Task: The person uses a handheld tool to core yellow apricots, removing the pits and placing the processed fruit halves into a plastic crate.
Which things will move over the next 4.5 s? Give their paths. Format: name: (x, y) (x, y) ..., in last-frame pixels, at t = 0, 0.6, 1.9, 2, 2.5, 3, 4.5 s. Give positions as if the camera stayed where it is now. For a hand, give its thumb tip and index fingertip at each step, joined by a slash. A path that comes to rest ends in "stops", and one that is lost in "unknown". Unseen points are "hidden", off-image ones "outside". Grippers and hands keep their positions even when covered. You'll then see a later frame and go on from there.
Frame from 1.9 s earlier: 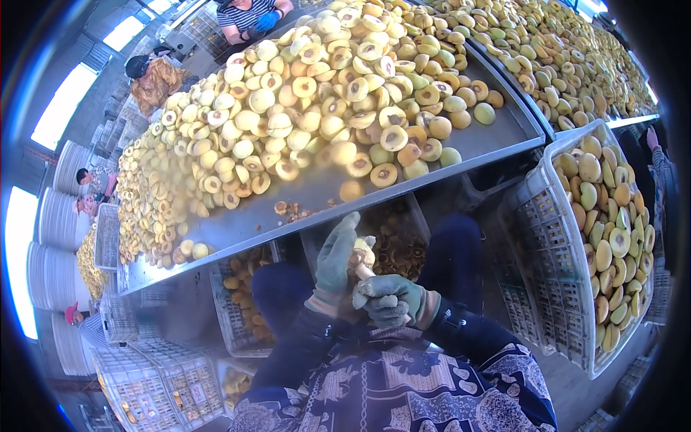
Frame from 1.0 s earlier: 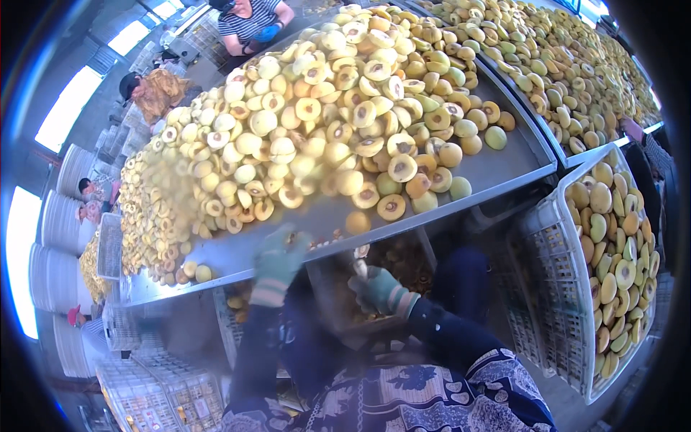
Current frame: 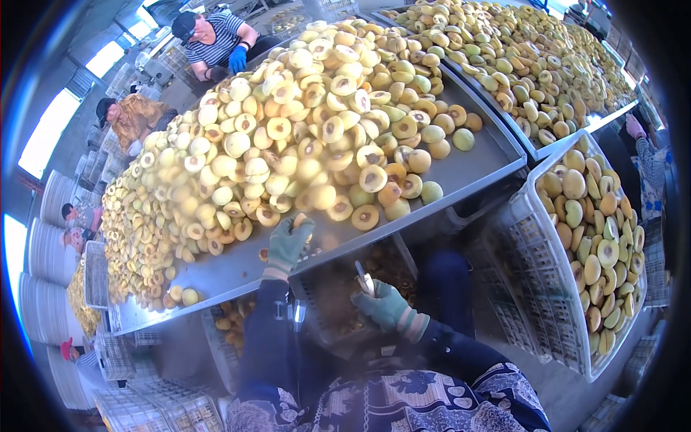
metal coring tool with pale handle: (365, 281) (349, 286) (349, 312) (347, 309) (407, 306) (379, 290) (362, 282)
yellow apricot half: (302, 224) (332, 284) (336, 301) (320, 299) hidden hidden hidden
yellow apricot half: (323, 197) (323, 197) (323, 197) (323, 197) (323, 197) (323, 197) (342, 275)
left hand: (312, 226)/(304, 223) (317, 266)/(334, 249) (324, 278)/(335, 263) (300, 278)/(311, 264) (194, 344)/(190, 345) (222, 323)/(216, 311) (317, 259)/(340, 237)
right hand: (355, 296)/(355, 298) (340, 304)/(347, 292) (354, 325)/(348, 343) (360, 327)/(351, 344) (401, 330)/(399, 337) (370, 308)/(369, 308) (351, 295)/(355, 288)

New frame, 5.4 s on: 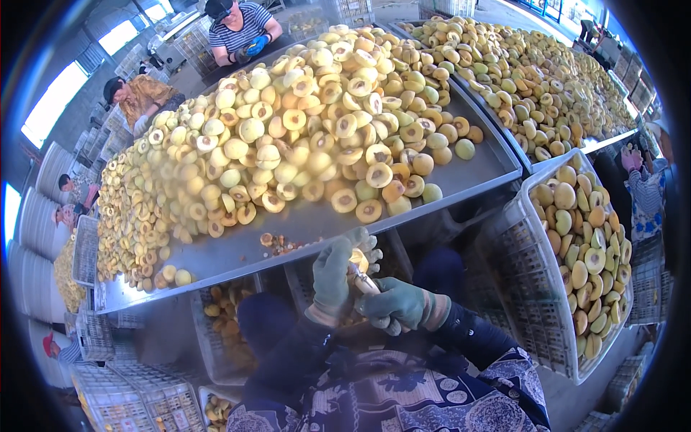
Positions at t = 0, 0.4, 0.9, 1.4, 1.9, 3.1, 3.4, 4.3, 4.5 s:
metal coring tool with pale handle: (365, 283) (360, 277) (363, 273) (379, 262) (363, 260) (359, 292) (358, 289) (343, 282) (349, 274)
yellow apricot half: (343, 201) (343, 201) (343, 201) (345, 205) (351, 245) (352, 274) (351, 270) hidden hidden
left hand: (343, 237)/(361, 230) (326, 236)/(332, 227) (245, 254)/(238, 252) (354, 208)/(344, 208) (333, 227)/(347, 213) (343, 247)/(357, 244) (340, 245)/(356, 240) (221, 263)/(217, 256) (263, 240)/(257, 232)
right hand: (361, 301)/(355, 307) (370, 297)/(357, 310) (355, 290)/(354, 298) (365, 279)/(364, 282) (350, 272)/(353, 267) (352, 315)/(348, 314) (357, 311)/(352, 321) (337, 297)/(336, 307) (341, 291)/(342, 297)

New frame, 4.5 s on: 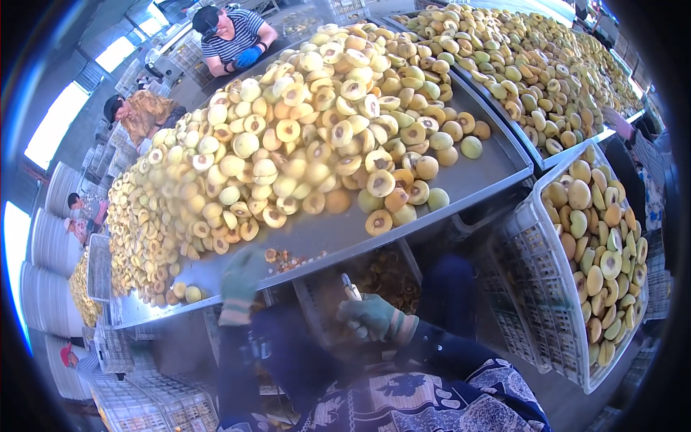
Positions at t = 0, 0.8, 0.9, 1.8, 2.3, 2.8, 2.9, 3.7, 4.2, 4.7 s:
metal coring tool with pale handle: (351, 289) (383, 253) (378, 260) (360, 311) (348, 314) (352, 294) (349, 294) (336, 268) (351, 292) (355, 286)
yellow apricot half: (378, 222) (371, 241) (362, 250) (349, 293) (348, 286) hidden hidden hidden hidden hidden
yellow apricot half: (274, 216) (274, 216) (274, 216) (274, 216) (274, 216) (274, 216) (274, 216) (313, 262) (330, 287) (336, 282)
left hand: (262, 259)/(257, 251) (360, 229)/(363, 225) (353, 234)/(363, 227) (329, 269)/(350, 262) (334, 270)/(336, 256) (220, 292)/(214, 290) (229, 275)/(225, 274) (306, 255)/(312, 242) (309, 265)/(331, 259) (312, 263)/(336, 249)
right hand: (343, 307)/(345, 313) (369, 268)/(367, 262) (363, 273)/(359, 265) (350, 329)/(351, 326) (360, 328)/(346, 347) (348, 311)/(346, 321) (345, 311)/(344, 319) (324, 287)/(320, 278) (343, 309)/(341, 293) (343, 304)/(344, 291)

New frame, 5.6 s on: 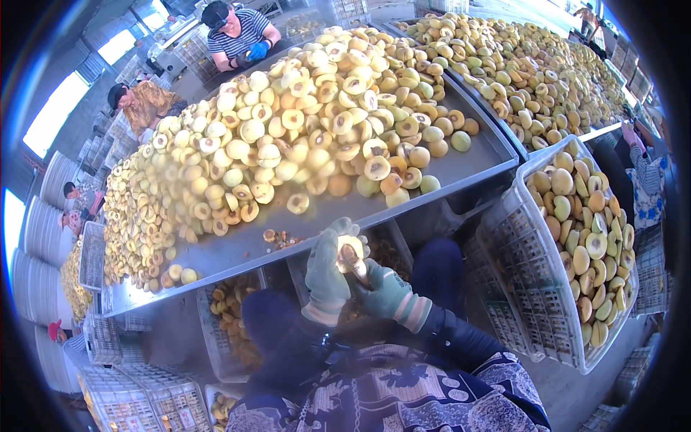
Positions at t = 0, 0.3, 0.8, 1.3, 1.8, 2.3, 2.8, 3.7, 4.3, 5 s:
metal coring tool with pale handle: (358, 269) (353, 271) (354, 271) (352, 277) (348, 266) (348, 259) (349, 250) (351, 261) (350, 272) (349, 265)
yellow apricot half: (349, 253) (346, 251) (354, 253) (350, 260) (307, 254) hidden hidden hidden hidden hidden
yellow apricot half: (298, 203) (298, 203) (298, 203) (298, 203) (298, 203) (298, 203) (308, 206) (338, 245) (339, 251) (279, 251)
left hand: (325, 234)/(345, 224) (323, 235)/(339, 223) (335, 234)/(347, 224) (330, 236)/(350, 228) (283, 238)/(296, 227) (263, 227)/(259, 221) (320, 209)/(316, 205) (320, 232)/(333, 219) (329, 236)/(339, 226) (271, 238)/(274, 227)
right hand: (349, 277)/(354, 272) (345, 283)/(342, 277) (358, 287)/(351, 301) (351, 295)/(345, 312) (359, 286)/(348, 299) (340, 277)/(339, 282) (338, 264)/(338, 269) (338, 277)/(336, 261) (339, 284)/(334, 279) (353, 288)/(340, 302)

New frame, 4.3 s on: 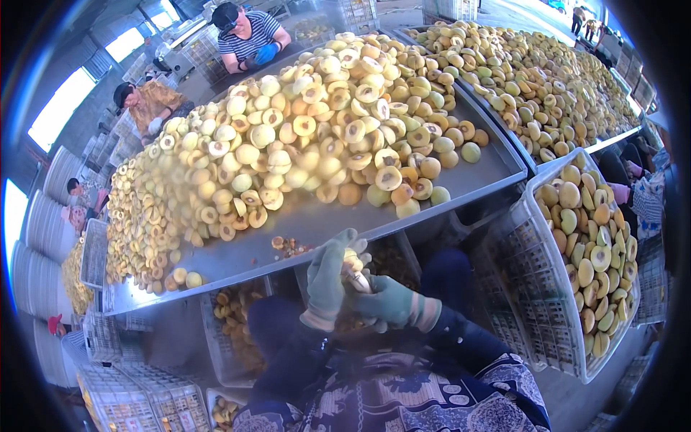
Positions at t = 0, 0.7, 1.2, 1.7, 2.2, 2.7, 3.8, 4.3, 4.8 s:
metal coring tool with pale handle: (360, 282) (361, 276) (387, 228) (442, 136) (403, 165) (336, 187) (358, 279) (354, 285) (348, 285)
yellow apricot half: (352, 262) (290, 260) hidden hidden hidden hidden hidden hidden hidden
bunch of yellow apricot halves: (419, 181) (419, 181) (419, 181) (429, 164) (388, 197) (335, 220) (343, 211) stops
yellow apricot half: hidden hidden hidden hidden hidden (295, 215) (329, 274) (340, 275) (338, 268)
left hand: (339, 245)/(350, 235) (280, 245)/(283, 234) (261, 246)/(253, 235) (410, 205)/(409, 180) (354, 221)/(354, 196) (291, 210)/(283, 191) (301, 259)/(331, 240) (317, 261)/(334, 241) (314, 254)/(330, 236)
right hand: (349, 294)/(344, 288) (364, 298)/(352, 312) (379, 235)/(379, 242) (446, 137)/(451, 133) (396, 165)/(400, 169) (331, 197)/(335, 184) (351, 297)/(353, 290) (341, 303)/(337, 287) (338, 302)/(334, 302)

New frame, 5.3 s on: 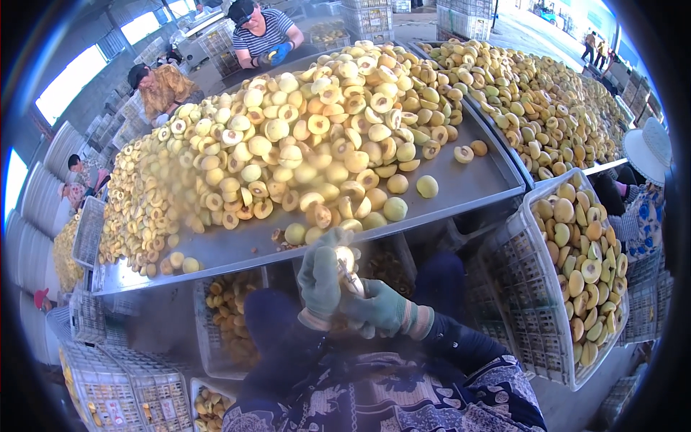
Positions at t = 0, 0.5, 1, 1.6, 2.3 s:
metal coring tool with pale handle: (353, 283) (362, 277) (355, 291) (360, 273) (362, 271)
yellow apricot half: (344, 260) (351, 264) (350, 271) (265, 264) hidden
left hand: (323, 249)/(335, 232) (339, 241)/(355, 236) (335, 247)/(348, 240) (247, 249)/(254, 244) (327, 222)/(317, 210)
right hand: (341, 304)/(337, 303) (354, 293)/(354, 287) (348, 305)/(345, 311) (351, 290)/(347, 297) (358, 280)/(356, 286)

